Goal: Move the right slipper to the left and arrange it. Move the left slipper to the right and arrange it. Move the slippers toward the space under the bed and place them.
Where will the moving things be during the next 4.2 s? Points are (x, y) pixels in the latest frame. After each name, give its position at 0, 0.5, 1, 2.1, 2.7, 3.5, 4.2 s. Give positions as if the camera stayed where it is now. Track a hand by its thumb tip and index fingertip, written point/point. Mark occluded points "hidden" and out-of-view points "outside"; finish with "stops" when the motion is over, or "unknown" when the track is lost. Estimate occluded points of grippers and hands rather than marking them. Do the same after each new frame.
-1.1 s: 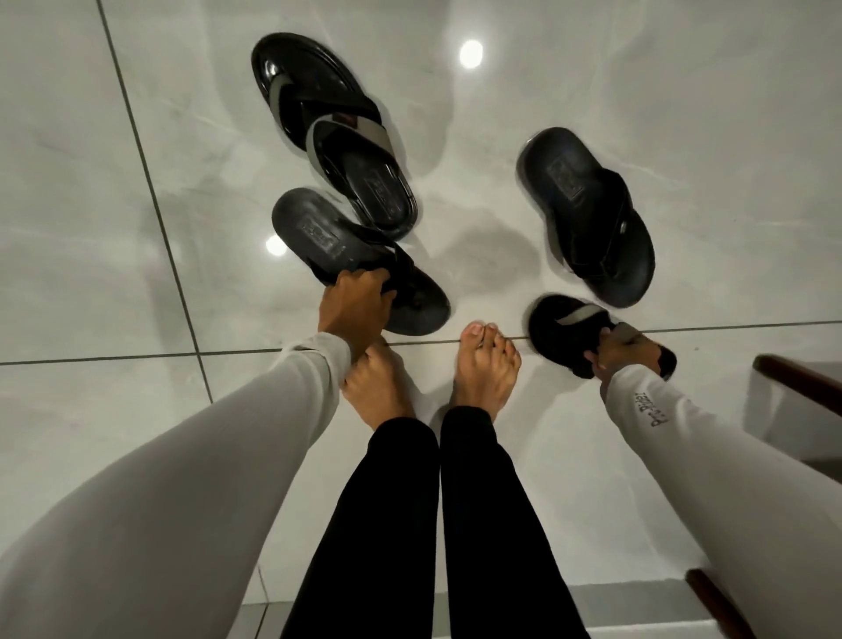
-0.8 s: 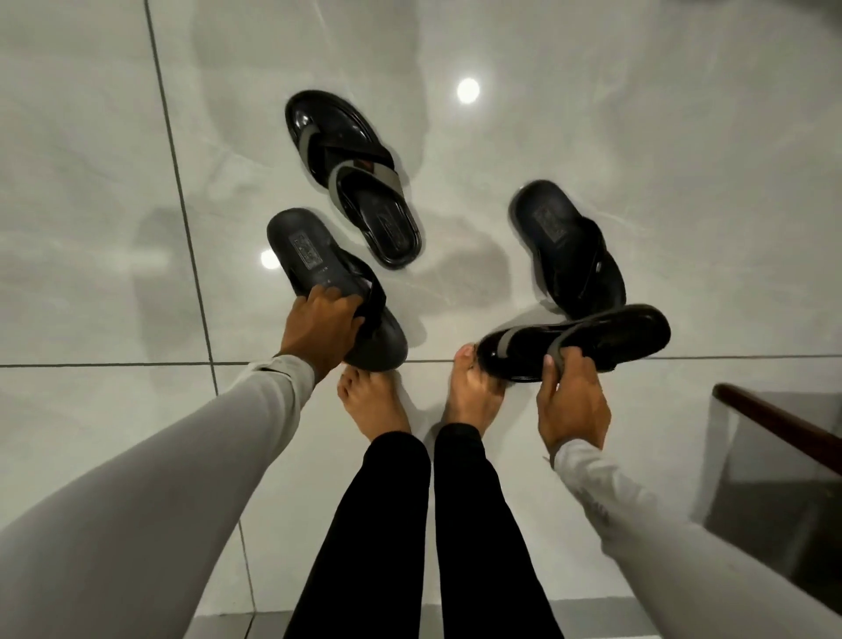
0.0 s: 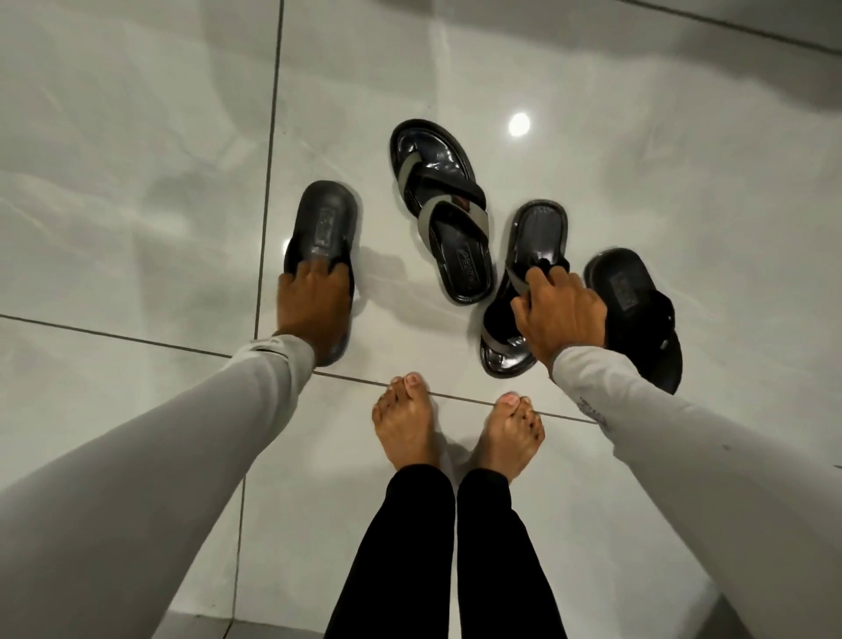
black flip-flop: (320, 270) (324, 268) (324, 268) (324, 268) (324, 268) (318, 276) (297, 242)
black sandal with grey straps: (524, 287) (543, 281) (553, 300) (665, 261) stops
black sandal with grey straps: (442, 211) (445, 220) (491, 234) (512, 281) (624, 277) (590, 276) (590, 276)
black flip-flop: (635, 320) (635, 320) (635, 320) (640, 326) (740, 375) (399, 284) (374, 256)
left hand: (342, 298)/(338, 280) (440, 217)/(433, 201) (494, 235)/(496, 269) (517, 306)/(506, 294) (613, 312)/(614, 250) (307, 319)/(306, 278) (295, 284)/(285, 253)
right hand: (524, 295)/(539, 292) (544, 298)/(557, 290) (552, 319)/(563, 310) (656, 380)/(658, 352) (743, 423)/(751, 399) (404, 327)/(407, 306) (395, 302)/(385, 273)

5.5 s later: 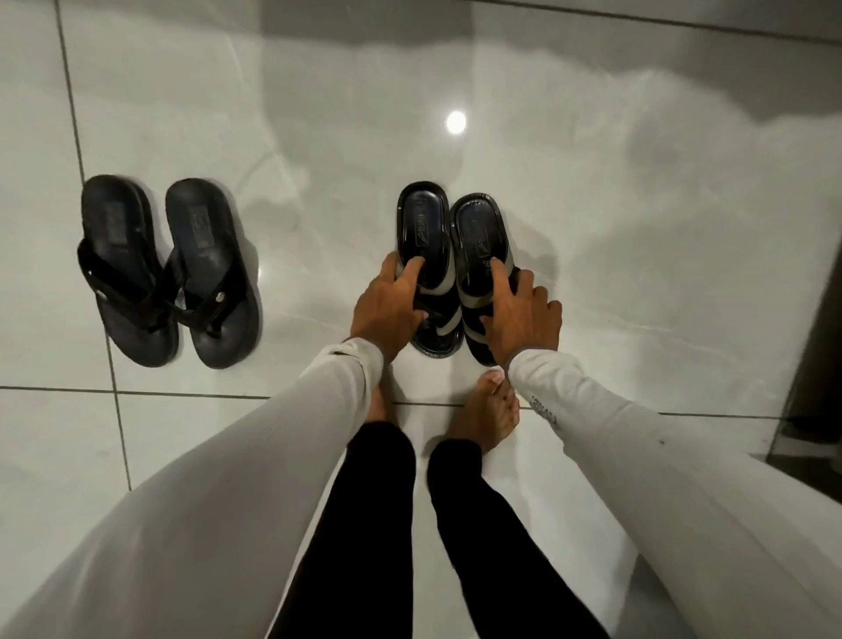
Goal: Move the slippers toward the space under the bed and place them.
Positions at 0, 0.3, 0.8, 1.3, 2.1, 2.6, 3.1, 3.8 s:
black flip-flop: (128, 271) (128, 271) (128, 271) (128, 271) (128, 271) (116, 272) (159, 269) (142, 130)
black sandal with grey straps: (484, 277) (483, 278) (546, 228) (651, 147) (660, 148) (660, 148) hidden hidden
black sandal with grey straps: (429, 269) (429, 267) (496, 203) (589, 150) (585, 170) stops
black flip-flop: (212, 273) (212, 273) (212, 273) (212, 273) (212, 273) (212, 273) (212, 270) (192, 107)
left hand: (421, 316)/(419, 265) (431, 303)/(413, 219) (508, 234)/(504, 145) (600, 176)/(603, 84) (450, 219)/(416, 135) (108, 326)/(78, 270) (158, 311)/(121, 233) (129, 161)/(96, 55)
right hand: (490, 319)/(500, 263) (479, 310)/(497, 240) (530, 254)/(566, 186) (645, 164)/(688, 98) (557, 188)/(600, 109) (183, 311)/(197, 257) (203, 323)/(189, 252) (187, 159)/(161, 74)

